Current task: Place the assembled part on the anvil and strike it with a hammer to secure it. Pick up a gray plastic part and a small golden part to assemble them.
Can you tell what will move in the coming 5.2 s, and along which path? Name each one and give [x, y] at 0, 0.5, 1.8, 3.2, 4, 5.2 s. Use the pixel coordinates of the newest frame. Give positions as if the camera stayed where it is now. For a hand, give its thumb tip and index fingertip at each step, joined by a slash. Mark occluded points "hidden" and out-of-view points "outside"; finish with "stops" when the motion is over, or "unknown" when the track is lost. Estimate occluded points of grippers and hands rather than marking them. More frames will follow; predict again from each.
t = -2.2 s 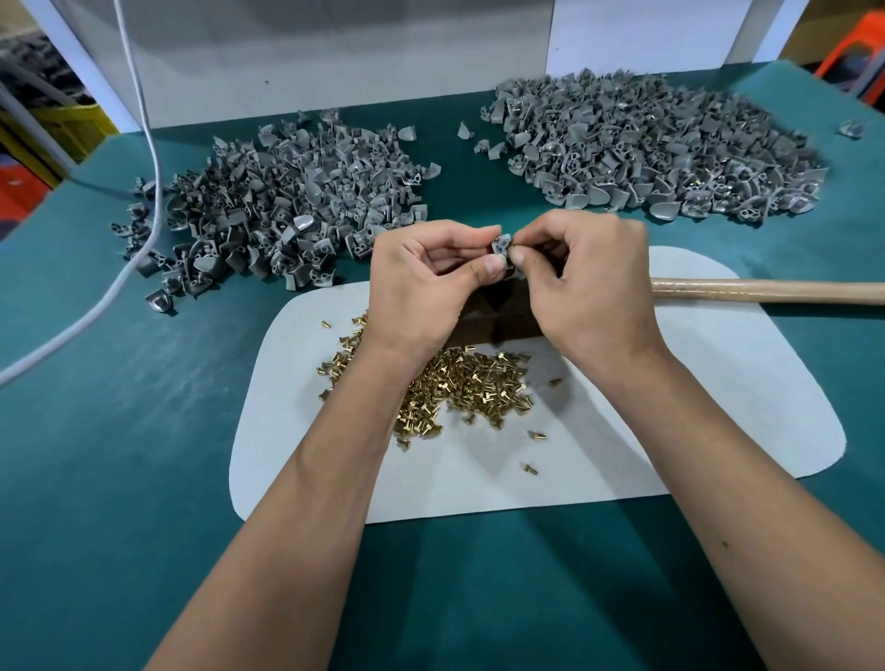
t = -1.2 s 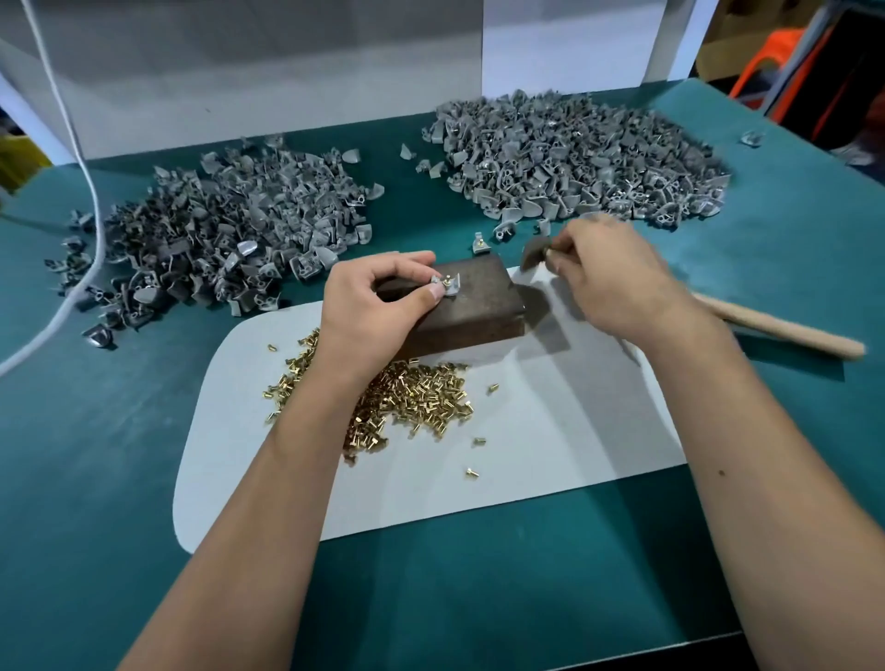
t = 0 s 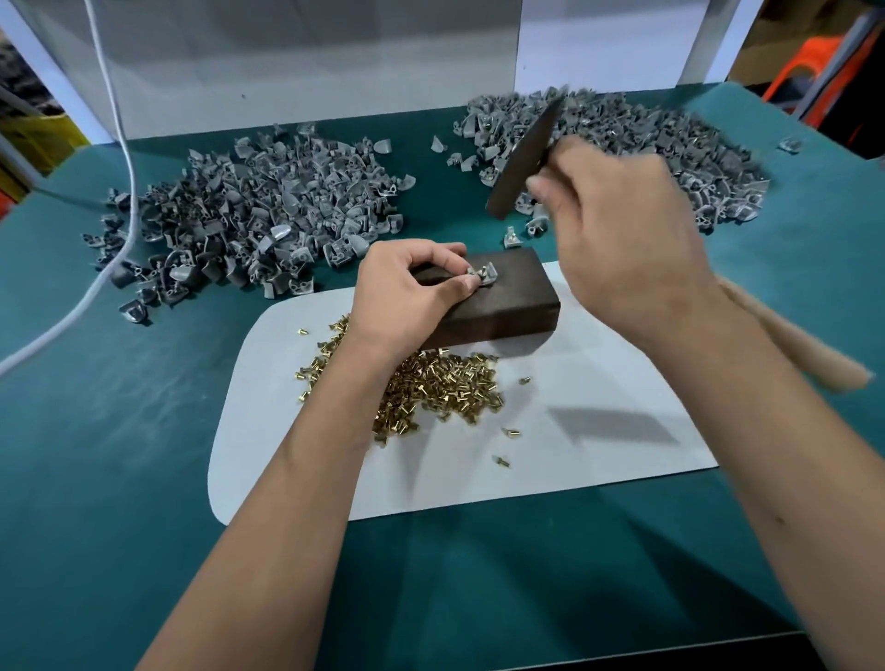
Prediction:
wooden-handled hammer: [691, 266] [707, 281] [738, 286] [704, 297] stops
gray plastic part: hidden hidden hidden hidden [363, 264] [466, 245]
small golden rivet: [524, 379] [524, 379] [524, 379] [524, 379] hidden [478, 251]
left hand: [472, 284]/[469, 279] [471, 287]/[468, 281] [471, 287]/[479, 281] [362, 271]/[366, 247] [360, 264]/[357, 261] [467, 270]/[462, 223]
right hand: [531, 176]/[537, 184] [515, 213]/[524, 220] [580, 297]/[569, 292] [529, 367]/[530, 370] [475, 291]/[477, 295] [484, 246]/[481, 228]

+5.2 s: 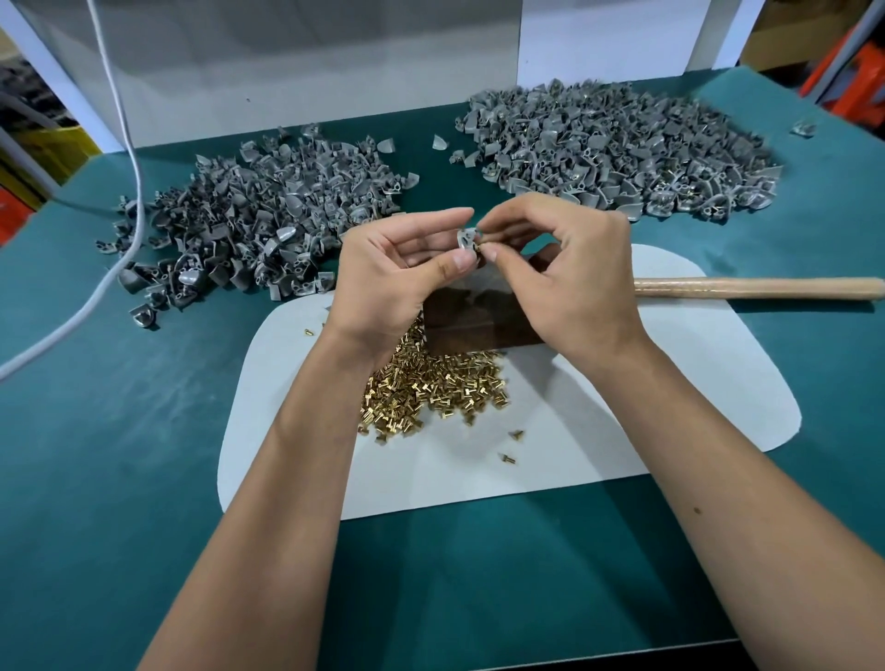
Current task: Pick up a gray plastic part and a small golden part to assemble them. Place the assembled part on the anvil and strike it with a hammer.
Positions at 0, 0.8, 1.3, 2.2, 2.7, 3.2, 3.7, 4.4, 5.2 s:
wooden-handled hammer: [705, 288] [705, 288] [705, 288] [705, 288] [705, 288] [705, 288] [705, 288] [736, 286] [724, 277]
gray plastic part: [467, 241] [476, 249] [473, 239] [487, 239] [490, 246] [493, 250] [509, 265] [487, 278] [490, 283]
left hand: [470, 266]/[463, 218] [488, 274]/[467, 242] [476, 265]/[472, 230] [491, 268]/[482, 233] [488, 274]/[484, 244] [498, 274]/[487, 244] [506, 276]/[490, 246] [491, 281]/[493, 260] [477, 290]/[472, 288]
right hand: [486, 241]/[482, 223] [498, 254]/[495, 251] [496, 237]/[492, 233] [510, 230]/[505, 229] [510, 233]/[500, 232] [511, 235]/[501, 241] [521, 254]/[511, 253] [585, 276]/[596, 271] [535, 219]/[554, 245]

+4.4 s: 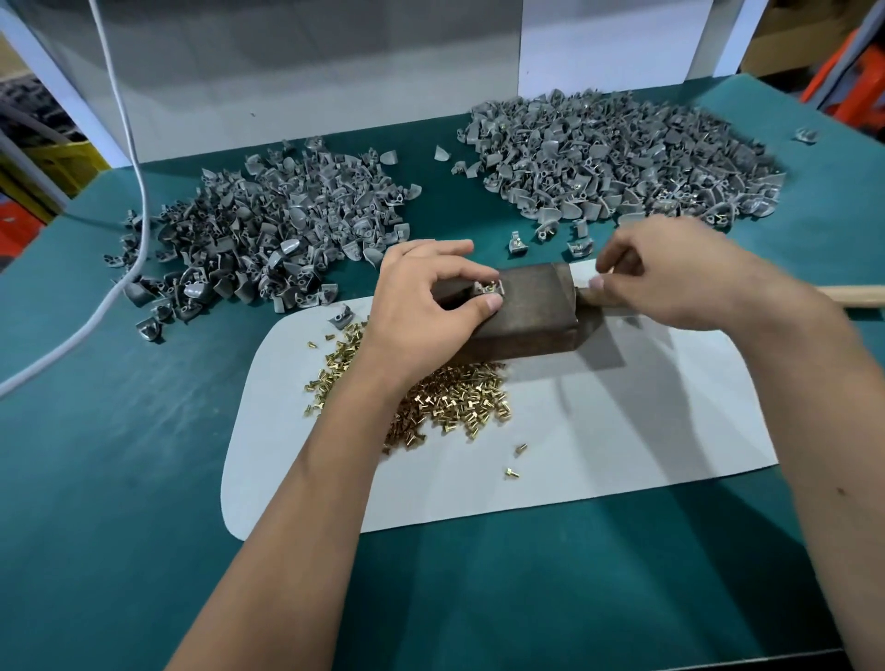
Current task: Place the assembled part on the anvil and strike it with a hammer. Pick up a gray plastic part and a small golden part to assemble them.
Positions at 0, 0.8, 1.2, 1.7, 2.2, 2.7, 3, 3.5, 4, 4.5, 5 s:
wooden-handled hammer: [740, 296] [726, 290] [733, 291] [698, 331] [705, 294] [745, 300] [752, 293] [703, 338] [785, 299] [738, 311] [738, 311]
gray plastic part: [489, 289] [493, 294] [494, 294] [494, 296] [495, 293] [491, 297] [492, 293] [491, 297] [490, 291] [485, 282] [537, 224]
gray plastic part: [342, 318] [342, 318] [342, 318] [342, 318] [342, 318] [342, 318] [342, 318] [342, 318] [342, 318] [342, 318] [359, 299]
left hand: [493, 292]/[495, 271] [479, 300]/[474, 298] [480, 305]/[476, 301] [480, 304]/[477, 299] [479, 304]/[477, 299] [478, 307]/[473, 302] [478, 306]/[477, 298] [479, 304]/[475, 299] [473, 293]/[481, 298] [473, 290]/[479, 295] [332, 316]/[343, 306]
right hand: [587, 286]/[599, 281] [536, 231]/[556, 256] [526, 221]/[541, 233] [525, 242]/[540, 250] [546, 197]/[557, 211] [524, 225]/[544, 240] [537, 215]/[556, 230] [522, 242]/[541, 256] [603, 290]/[611, 285] [476, 292]/[465, 268] [529, 238]/[523, 213]

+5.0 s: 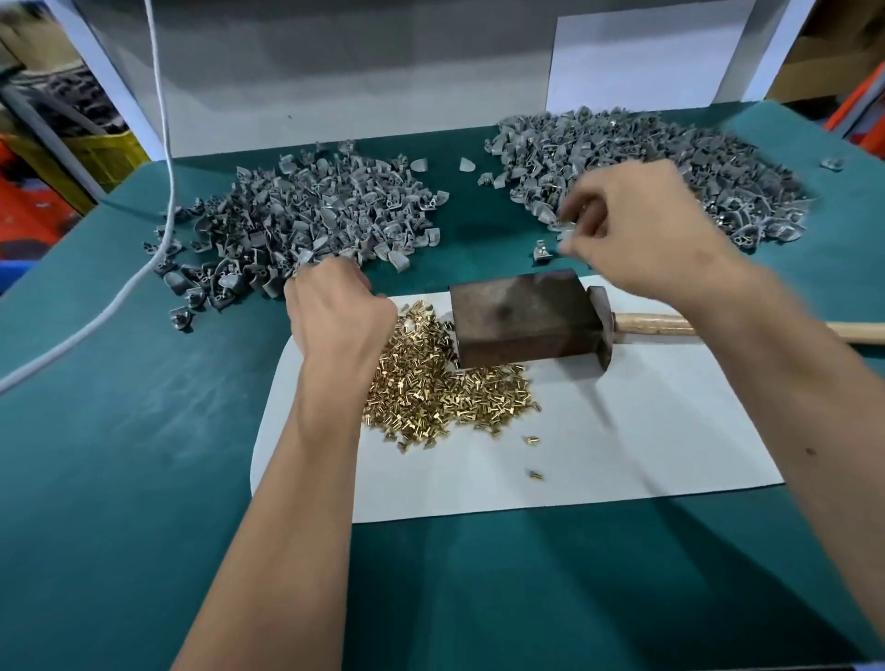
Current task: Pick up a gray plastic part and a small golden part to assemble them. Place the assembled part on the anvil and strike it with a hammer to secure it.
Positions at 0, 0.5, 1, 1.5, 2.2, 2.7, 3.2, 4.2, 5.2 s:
gray plastic part: [389, 298] [409, 279] [431, 259] [498, 261] [513, 271] [516, 284] [510, 276] [529, 266] [529, 287]
small golden rivet: [535, 476] [527, 406] [519, 340] [511, 278] [519, 274] hidden hidden hidden hidden
left hand: [360, 313]/[370, 304] [375, 283]/[381, 282] [430, 256]/[426, 255] [485, 269]/[491, 248] [504, 290]/[505, 256] [511, 302]/[513, 272] [503, 293]/[507, 265] [522, 287]/[518, 267] [518, 283]/[518, 278]
right hand: [557, 248]/[552, 223] [528, 471]/[538, 439] [481, 359]/[485, 365] [521, 283]/[510, 272] [528, 271]/[534, 250] [530, 286]/[532, 260] [530, 278]/[525, 266] [551, 261]/[543, 259] [640, 340]/[641, 319]

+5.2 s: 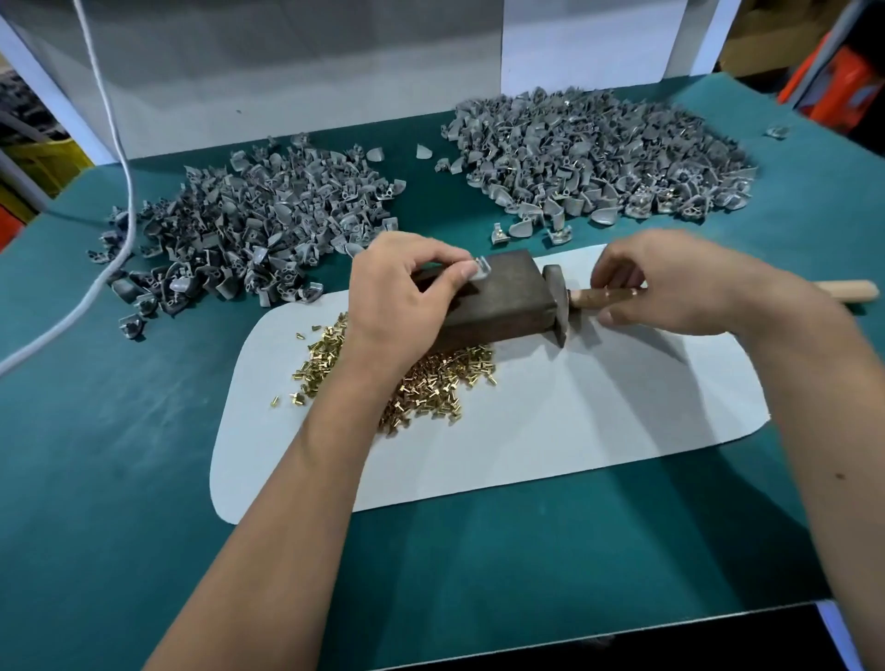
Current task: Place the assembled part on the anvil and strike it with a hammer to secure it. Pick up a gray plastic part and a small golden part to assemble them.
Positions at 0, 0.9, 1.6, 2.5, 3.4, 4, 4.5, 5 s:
wooden-handled hammer: [712, 295] [674, 259] [668, 265] [680, 265] [740, 291] [684, 291] stops
gray plastic part: [478, 268] [481, 279] [480, 280] [478, 281] [480, 282] [485, 279] [527, 216] hidden
left hand: [471, 265]/[472, 261] [467, 289]/[467, 281] [466, 290]/[465, 280] [464, 292]/[462, 282] [470, 285]/[477, 282] [469, 282]/[476, 277] [317, 269]/[323, 255] [306, 296]/[325, 270]
right hand: [597, 314]/[596, 294] [533, 180]/[536, 193] [521, 190]/[529, 197] [523, 173]/[535, 185] [569, 283]/[569, 270] [491, 289]/[483, 263] [522, 216]/[524, 169] [444, 429]/[437, 422]

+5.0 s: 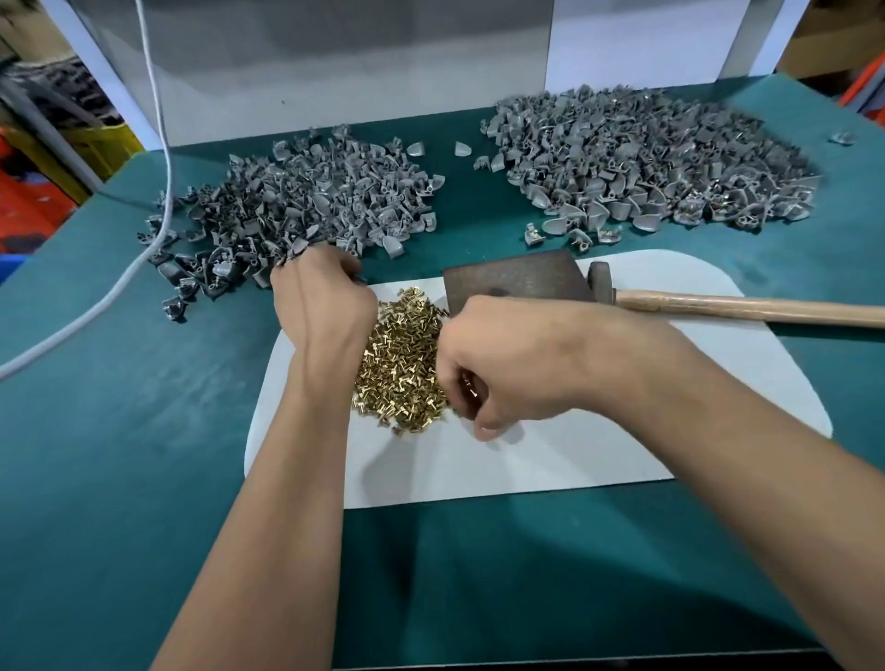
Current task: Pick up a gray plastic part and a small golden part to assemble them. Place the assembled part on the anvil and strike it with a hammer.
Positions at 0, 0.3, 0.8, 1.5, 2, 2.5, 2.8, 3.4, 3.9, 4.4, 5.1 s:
wooden-handled hammer: [761, 309] [761, 309] [761, 309] [761, 309] [761, 309] [761, 309] [761, 309] [761, 309] [761, 309] [779, 311] [751, 306]
gray plastic part: hidden hidden [467, 229] [513, 258] [516, 266] [508, 254] [510, 242] [506, 253] [510, 254] [520, 286] [519, 286]
left hand: [343, 288]/[362, 263] [345, 275]/[371, 258] [461, 237]/[460, 217] [517, 289]/[509, 245] [519, 289]/[515, 257] [518, 283]/[503, 252] [507, 262]/[506, 241] [509, 285]/[500, 249] [514, 283]/[505, 251] [506, 290]/[503, 283] [503, 297]/[506, 286]
right hand: [477, 431]/[469, 423] [473, 414]/[469, 415] [525, 250]/[516, 243] [532, 257]/[547, 232] [540, 267]/[546, 250] [527, 255]/[526, 244] [534, 247]/[529, 243] [529, 250]/[524, 250] [534, 256]/[526, 253] [625, 313]/[620, 294] [577, 214]/[592, 249]

